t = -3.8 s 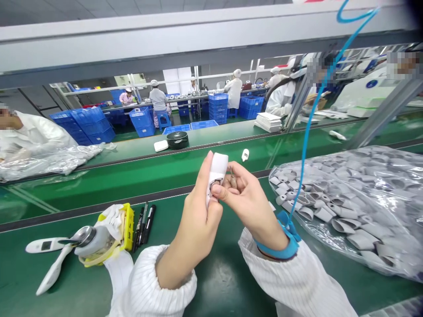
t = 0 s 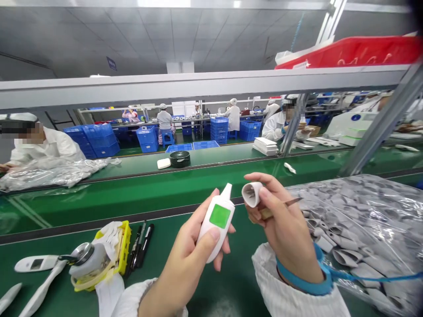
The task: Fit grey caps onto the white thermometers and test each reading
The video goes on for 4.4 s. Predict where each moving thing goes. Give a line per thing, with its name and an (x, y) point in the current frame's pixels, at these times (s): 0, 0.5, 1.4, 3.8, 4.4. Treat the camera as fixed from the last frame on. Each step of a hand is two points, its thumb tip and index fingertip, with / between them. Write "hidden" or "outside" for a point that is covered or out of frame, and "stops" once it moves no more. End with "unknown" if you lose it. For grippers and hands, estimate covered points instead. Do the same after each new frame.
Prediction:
white thermometer: (217, 224) (224, 230) (223, 229) hidden hidden
grey cap: (252, 194) (240, 195) (244, 193) hidden hidden
metal tweezers: (282, 206) (270, 211) (265, 200) hidden hidden
left hand: (224, 223)/(224, 195) (236, 231)/(217, 189) (236, 233)/(219, 191) (236, 251)/(238, 249) (232, 208)/(233, 204)
right hand: (255, 182)/(245, 180) (240, 192)/(235, 185) (246, 180)/(238, 185) unknown

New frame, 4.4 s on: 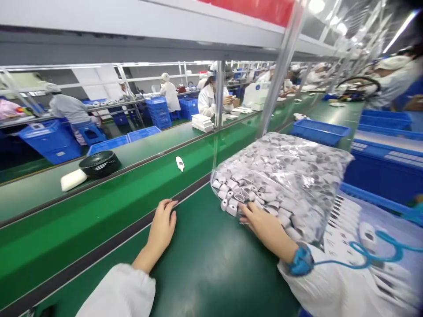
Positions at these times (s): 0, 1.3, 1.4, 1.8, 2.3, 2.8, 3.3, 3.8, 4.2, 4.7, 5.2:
white thermometer: (180, 163) (50, 294) hidden hidden hidden hidden hidden hidden outside outside outside
grey cap: hidden (236, 192) (223, 191) (119, 256) (138, 234) (104, 287) (89, 298) (121, 267) (109, 270) (109, 270) (91, 240)
metal tweezers: hidden (253, 197) (249, 202) (165, 282) (190, 248) hidden hidden hidden hidden hidden hidden
left hand: (177, 208)/(178, 202) (50, 247)/(100, 215) outside/(76, 230) unknown
right hand: (246, 214)/(240, 208) (233, 193)/(230, 183) (221, 195)/(218, 182) unknown

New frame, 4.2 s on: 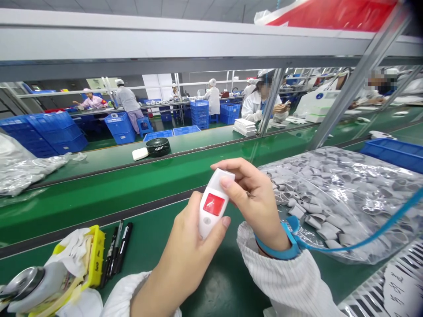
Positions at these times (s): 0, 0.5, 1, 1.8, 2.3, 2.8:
white thermometer: (212, 208) (212, 208) (200, 201) (187, 199) (195, 201) (191, 194)
grey cap: (221, 179) (221, 179) (201, 169) (192, 168) (201, 172) (192, 169)
metal tweezers: hidden hidden hidden (203, 194) (213, 192) (199, 221)
left hand: (226, 213)/(214, 218) (222, 212)/(213, 219) (201, 194)/(204, 181) (185, 185)/(195, 191) (196, 206)/(197, 167) (199, 201)/(186, 163)
right hand: (217, 176)/(213, 171) (215, 177)/(211, 172) (229, 170)/(212, 172) (192, 192)/(204, 205) (206, 190)/(199, 191) (191, 202)/(186, 206)

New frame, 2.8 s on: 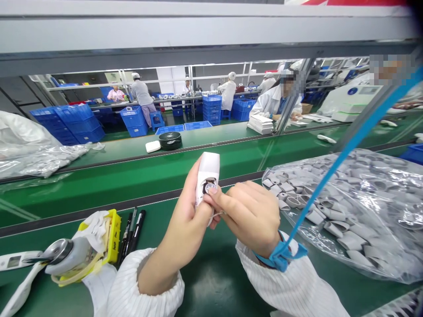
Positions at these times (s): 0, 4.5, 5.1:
metal tweezers: (217, 214) hidden (259, 161)
left hand: (216, 195)/(202, 156) (260, 225)/(279, 216) (241, 223)/(239, 206)

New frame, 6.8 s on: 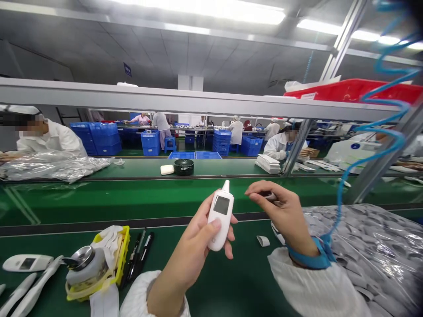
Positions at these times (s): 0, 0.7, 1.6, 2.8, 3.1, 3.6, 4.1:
white thermometer: (220, 217) (227, 222) (235, 232) (243, 235) (241, 234) (240, 232) (247, 235)
grey cap: hidden (274, 206) (251, 205) (254, 210) (252, 210) (249, 209) (254, 208)
metal tweezers: (268, 195) (297, 215) hidden hidden hidden hidden hidden
left hand: (224, 212)/(223, 190) (230, 224)/(224, 195) (250, 238)/(224, 197) (256, 249)/(243, 242) (250, 244)/(237, 246) (250, 238)/(239, 242) (251, 239)/(254, 242)
right hand: (248, 190)/(252, 197) (276, 203)/(270, 203) (254, 201)/(243, 191) (253, 204)/(243, 200) (249, 203)/(240, 199) (248, 202)/(238, 199) (253, 200)/(242, 198)

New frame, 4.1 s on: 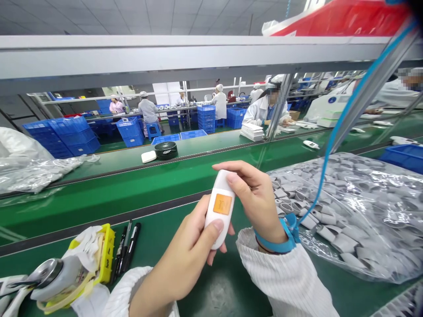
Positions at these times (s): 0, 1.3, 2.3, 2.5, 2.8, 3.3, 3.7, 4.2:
white thermometer: (220, 210) (185, 197) (187, 186) (184, 198) (191, 204) (190, 196) (190, 192) (199, 191)
grey cap: (225, 180) (185, 168) (191, 170) (190, 171) (201, 178) (192, 172) (192, 170) (201, 174)
metal tweezers: hidden (205, 195) (196, 190) (199, 195) (198, 203) (196, 221) (204, 204) (211, 187)
left hand: (224, 214)/(231, 215) (183, 185)/(187, 175) (185, 189)/(186, 169) (183, 185)/(191, 176) (193, 202)/(199, 176) (195, 198)/(187, 167) (196, 198)/(185, 165) (199, 206)/(196, 166)
right hand: (224, 170)/(212, 171) (203, 188)/(209, 202) (196, 188)/(205, 200) (189, 194)/(197, 207) (198, 196)/(188, 201) (193, 203)/(189, 203) (186, 200)/(195, 203) (186, 202)/(199, 187)

